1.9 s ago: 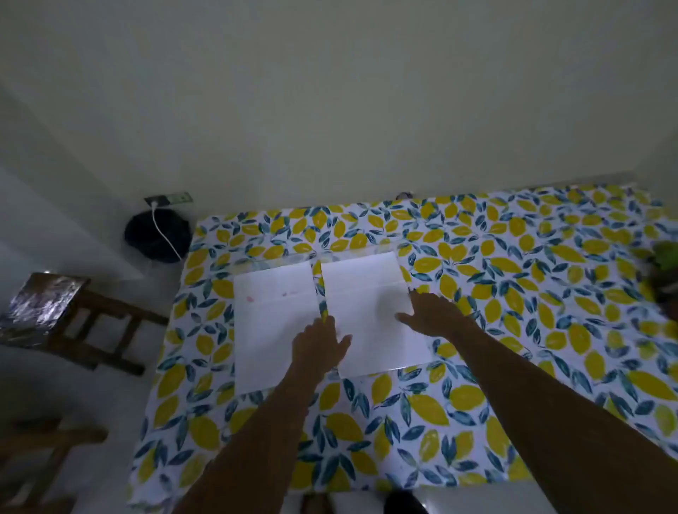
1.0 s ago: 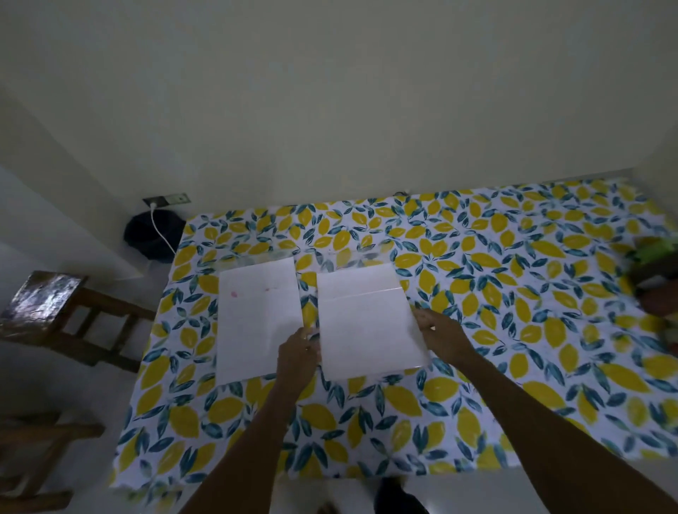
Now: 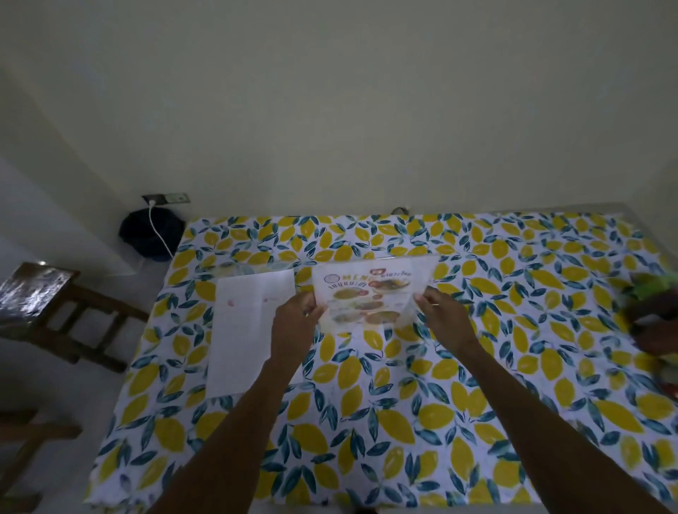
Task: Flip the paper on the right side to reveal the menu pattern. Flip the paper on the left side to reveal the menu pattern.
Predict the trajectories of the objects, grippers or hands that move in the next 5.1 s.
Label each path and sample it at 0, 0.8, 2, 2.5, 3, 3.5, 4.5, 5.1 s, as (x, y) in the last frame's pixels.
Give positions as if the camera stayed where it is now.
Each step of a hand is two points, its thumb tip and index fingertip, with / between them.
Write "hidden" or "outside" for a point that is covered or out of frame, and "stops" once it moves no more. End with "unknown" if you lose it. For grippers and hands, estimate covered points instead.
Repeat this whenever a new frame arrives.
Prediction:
Thai food menu in clear stand: (370, 294) (367, 279) stops
Chinese food menu in clear stand: (249, 329) (249, 329) (251, 338) (242, 380) (243, 322) (255, 297) (252, 299) (249, 296)
left hand: (324, 306)/(319, 311) (322, 313)/(317, 326) (183, 384)/(188, 381) (158, 418)/(167, 410) (172, 329)/(167, 335) (214, 331)/(206, 320) (215, 334)/(208, 335) (216, 340)/(201, 335)
right hand: (416, 295)/(426, 314) (405, 308)/(407, 312) (303, 376)/(295, 371) (306, 405)/(296, 388) (288, 305)/(295, 313) (294, 315)/(296, 323) (296, 320)/(298, 331) (302, 327)/(302, 322)

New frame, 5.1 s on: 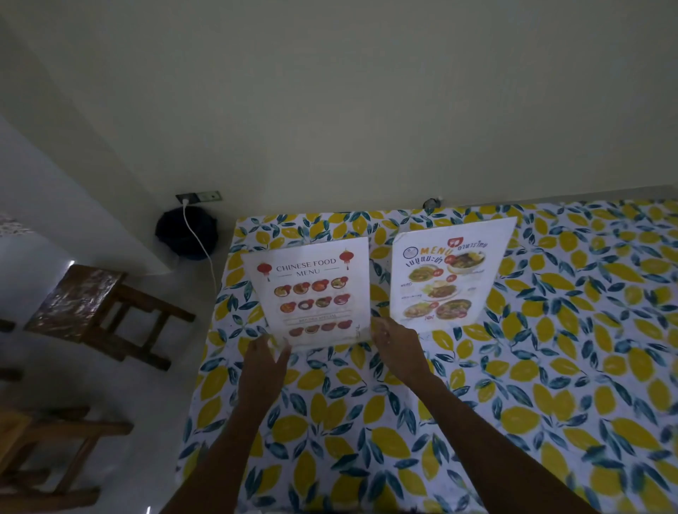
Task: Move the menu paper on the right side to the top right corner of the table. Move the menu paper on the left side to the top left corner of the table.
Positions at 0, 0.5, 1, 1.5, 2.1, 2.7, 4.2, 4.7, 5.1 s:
Thai food menu in clear stand: (445, 278) (445, 278) (442, 280) (448, 272) (604, 202) outside outside outside hidden
left hand: (290, 344)/(271, 338) (370, 360)/(344, 349) (419, 319)/(377, 298) (407, 298)/(404, 299) (563, 222)/(557, 223) outside (656, 243)/(616, 224) (515, 318)/(473, 295) (370, 361)/(330, 342)
right hand: (378, 329)/(375, 324) (458, 341)/(454, 317) (494, 303)/(503, 288) (498, 286)/(504, 289) (657, 214)/(652, 209) outside outside (566, 305)/(564, 271) (429, 328)/(427, 293)

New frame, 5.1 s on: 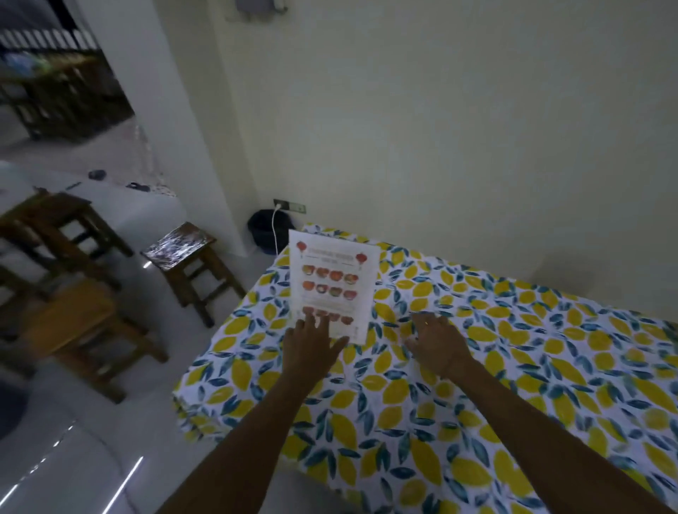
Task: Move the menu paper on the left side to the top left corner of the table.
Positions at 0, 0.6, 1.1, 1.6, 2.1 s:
Chinese food menu in clear stand: (331, 288) (335, 287) (333, 217) (339, 217) (339, 217)
left hand: (345, 338)/(323, 316) (291, 280)/(283, 278) (294, 209)/(296, 207) (301, 207)/(299, 203) (301, 208)/(300, 206)
right hand: (404, 337)/(416, 314) (355, 295)/(364, 294) (346, 220)/(357, 220) stops

